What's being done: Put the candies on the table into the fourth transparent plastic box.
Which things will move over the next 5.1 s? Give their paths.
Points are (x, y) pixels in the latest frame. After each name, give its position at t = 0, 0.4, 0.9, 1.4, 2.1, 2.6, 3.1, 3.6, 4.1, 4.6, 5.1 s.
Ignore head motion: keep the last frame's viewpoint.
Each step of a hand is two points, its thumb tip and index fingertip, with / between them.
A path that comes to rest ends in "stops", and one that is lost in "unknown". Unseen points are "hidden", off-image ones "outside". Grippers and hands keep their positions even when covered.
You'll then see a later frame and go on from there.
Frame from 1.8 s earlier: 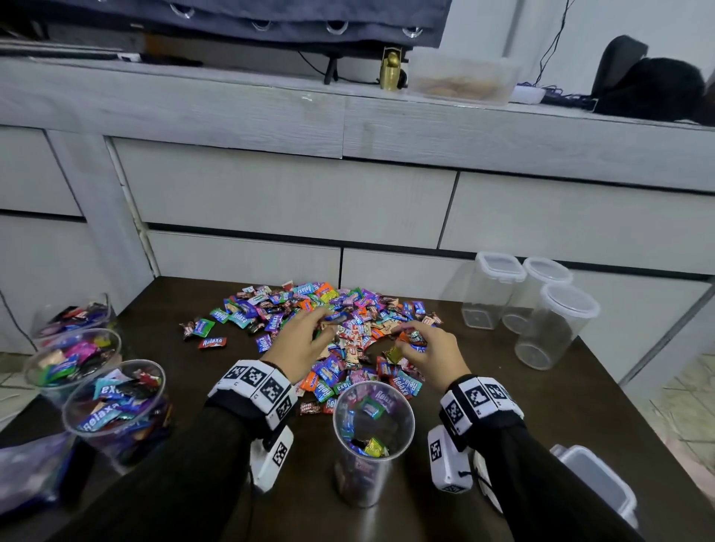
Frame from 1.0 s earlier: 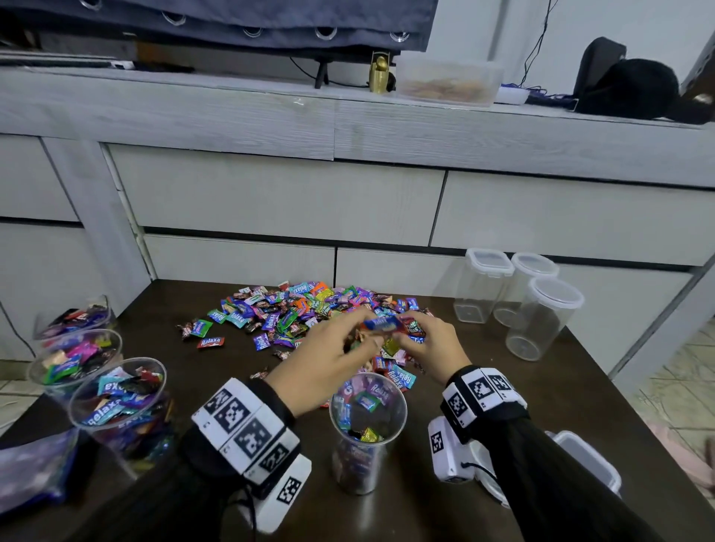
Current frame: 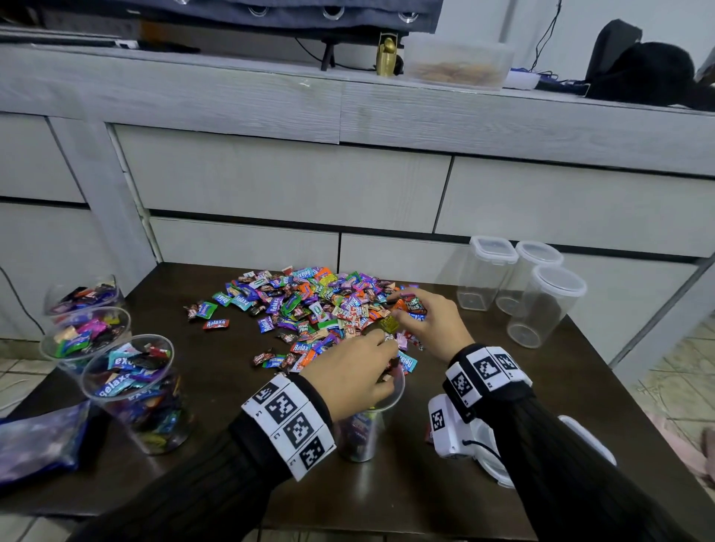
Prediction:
clear round plastic container: (362, 430) (362, 430) (362, 430) (362, 430) (357, 423) (358, 423) (358, 422) (359, 420) (367, 403) stops
pile of wrapped candies: (315, 306) (315, 306) (315, 306) (315, 306) (315, 306) (315, 306) (315, 306) (315, 306) (315, 306) (315, 306) (319, 284)
handful of wrapped candies: (407, 311) (409, 310) (411, 304) (395, 293) (365, 347) (367, 356) (363, 356) (369, 366) hidden hidden hidden
left hand: (397, 369)/(391, 352) (397, 374)/(384, 366) (405, 373)/(394, 371) (376, 386)/(362, 299) (386, 397)/(377, 332) (385, 403)/(377, 328) (385, 400)/(379, 325) (384, 400)/(377, 333) (318, 364)/(298, 336) (326, 387)/(292, 340) (341, 372)/(336, 319)
right hand: (394, 310)/(387, 300) (396, 309)/(389, 299) (399, 304)/(393, 291) (381, 289)/(374, 279) (355, 342)/(351, 342) (353, 353)/(349, 345) (347, 347)/(352, 344) (345, 367)/(349, 347) (419, 423)/(437, 372) (398, 374)/(421, 353) (349, 359)/(352, 318)

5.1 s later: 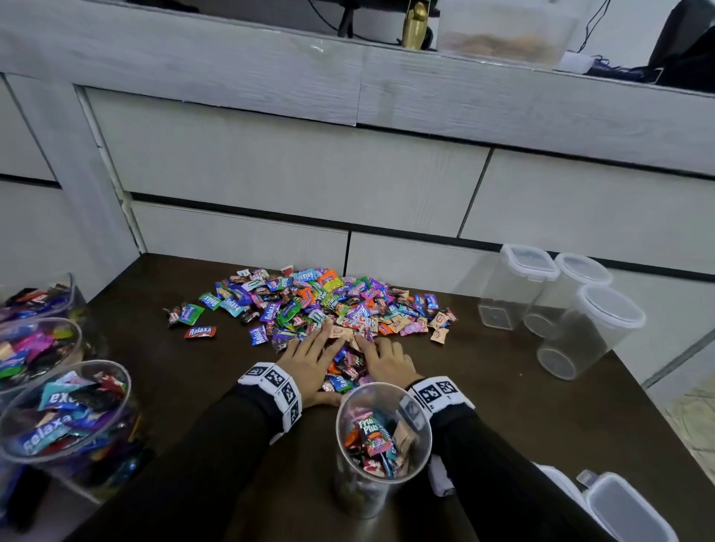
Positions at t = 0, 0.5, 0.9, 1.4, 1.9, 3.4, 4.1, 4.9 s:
handful of wrapped candies: hidden hidden hidden (394, 341) (424, 332) (437, 333) (442, 329) (388, 377)
left hand: (344, 398)/(340, 334) (348, 391)/(347, 339) (336, 367)/(345, 342) (339, 345)/(326, 323) (357, 302)/(340, 305) (422, 400)/(391, 395) (448, 388)/(438, 403) (402, 486)/(357, 330)
right hand: (353, 382)/(359, 332) (353, 389)/(356, 332) (367, 378)/(359, 351) (391, 350)/(395, 335) (415, 325)/(420, 309) (426, 323)/(430, 305) (429, 315)/(436, 295) (382, 355)/(388, 332)

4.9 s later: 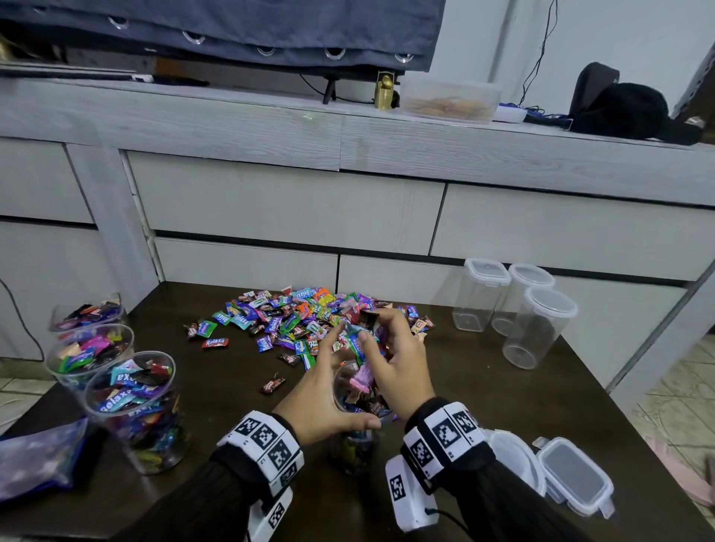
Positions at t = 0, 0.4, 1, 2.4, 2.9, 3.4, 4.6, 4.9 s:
clear round plastic container: (356, 430) (355, 432) (357, 427) (362, 418) (354, 410) stops
handful of wrapped candies: (366, 349) (362, 373) (364, 382) hidden hidden hidden hidden hidden
left hand: (377, 420)/(343, 318) (380, 421)/(350, 322) (379, 422)/(363, 339) (376, 428)/(361, 339) (368, 424)/(355, 337) (365, 428)/(354, 339) (370, 426)/(357, 341) (373, 426)/(358, 339)
right hand: (362, 333)/(365, 316) (359, 366)/(360, 357) (348, 386)/(350, 363) (402, 411)/(424, 370) (358, 382)/(362, 353) (355, 384)/(357, 382) (362, 387)/(340, 355) (362, 401)/(344, 371)

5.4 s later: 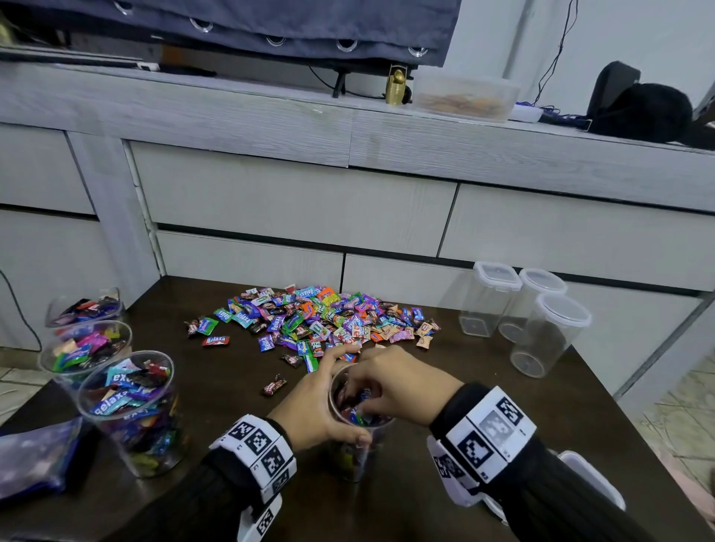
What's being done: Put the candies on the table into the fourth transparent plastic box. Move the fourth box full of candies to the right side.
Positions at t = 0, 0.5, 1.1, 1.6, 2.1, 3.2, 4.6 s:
clear round plastic container: (356, 427) (358, 421) (476, 386) (565, 395) (578, 392) stops
clear round plastic container: (546, 340) (546, 340) (546, 340) (546, 340) (533, 339) (377, 422) (378, 442)
round plastic lid: (564, 310) (564, 310) (564, 310) (564, 310) (548, 301) (383, 384) (387, 403)
left hand: (375, 438)/(363, 345) (370, 443)/(372, 366) (338, 461)/(342, 411) (339, 464)/(343, 412) (343, 439)/(338, 389) (386, 440)/(385, 355) (396, 460)/(388, 375)
right hand: (357, 405)/(345, 389) (348, 437)/(349, 362) (470, 384)/(487, 337) (551, 372)/(596, 349) (549, 332)/(546, 324) (391, 416)/(382, 370) (389, 349)/(389, 367)

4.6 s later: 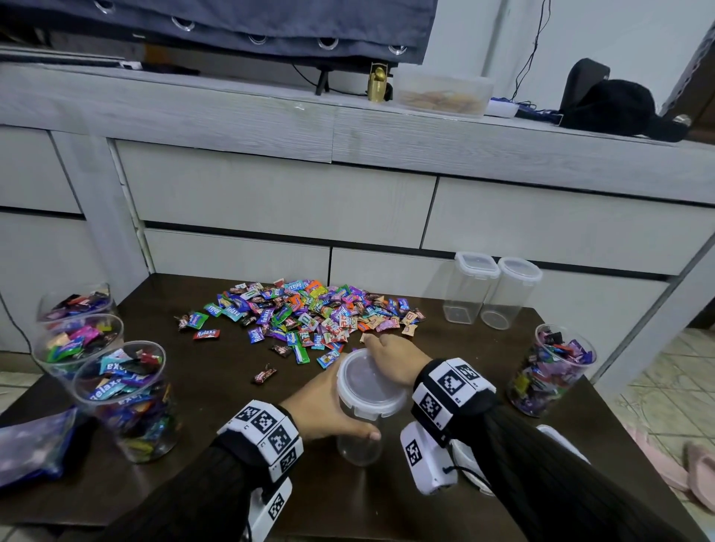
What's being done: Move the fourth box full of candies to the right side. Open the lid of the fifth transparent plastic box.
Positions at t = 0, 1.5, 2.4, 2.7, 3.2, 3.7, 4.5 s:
clear round plastic container: (363, 420) (355, 407) (359, 403) (356, 413) (357, 421) stops
round plastic lid: (371, 383) (359, 369) (482, 434) (487, 443) hidden hidden hidden
left hand: (379, 434)/(372, 358) (373, 416)/(365, 363) (371, 428)/(362, 359) (367, 446)/(360, 362) (312, 392)/(287, 357) (331, 379)/(333, 350) (288, 306)/(252, 294)
right hand: (372, 334)/(373, 351) (363, 345)/(378, 341) (464, 456)/(473, 393) (461, 464)/(477, 404) (370, 399)/(384, 347) (349, 371)/(340, 349) (329, 326)/(346, 295)

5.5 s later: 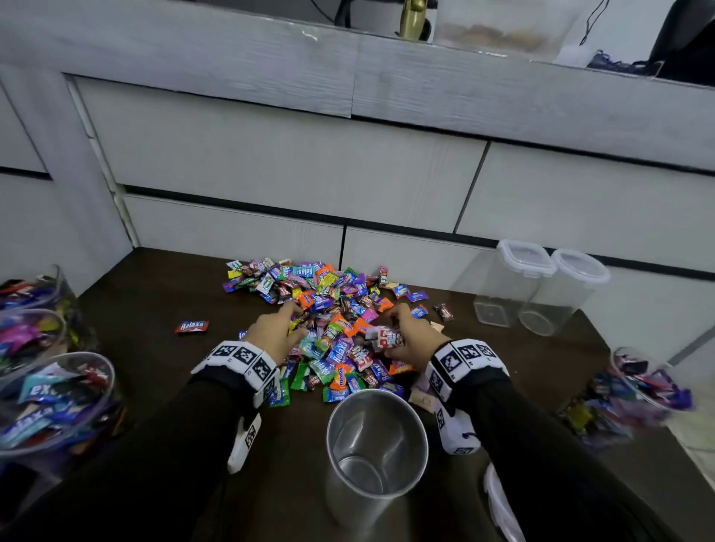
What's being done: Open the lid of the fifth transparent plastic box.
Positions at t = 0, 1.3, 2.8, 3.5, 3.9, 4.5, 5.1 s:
clear round plastic container: (372, 458) (372, 458) (372, 458) (370, 459) (358, 474) stops
pile of wrapped candies: (333, 318) (313, 325) stops
handful of wrapped candies: (299, 330) (389, 353) (397, 420) hidden hidden hidden hidden
handful of wrapped candies: (385, 338) (429, 337) (430, 333) (424, 318) (372, 381) (371, 399) (363, 420)
left hand: (307, 327)/(296, 310) (412, 358)/(402, 348) (383, 418)/(388, 396) (410, 483)/(379, 337) (398, 482)/(373, 344) (394, 479)/(380, 348) (388, 475)/(385, 352)
right hand: (385, 352)/(391, 317) (418, 347)/(407, 327) (418, 338)/(414, 317) (411, 321)/(402, 303) (367, 391)/(350, 357) (361, 414)/(352, 402) (364, 431)/(343, 391)

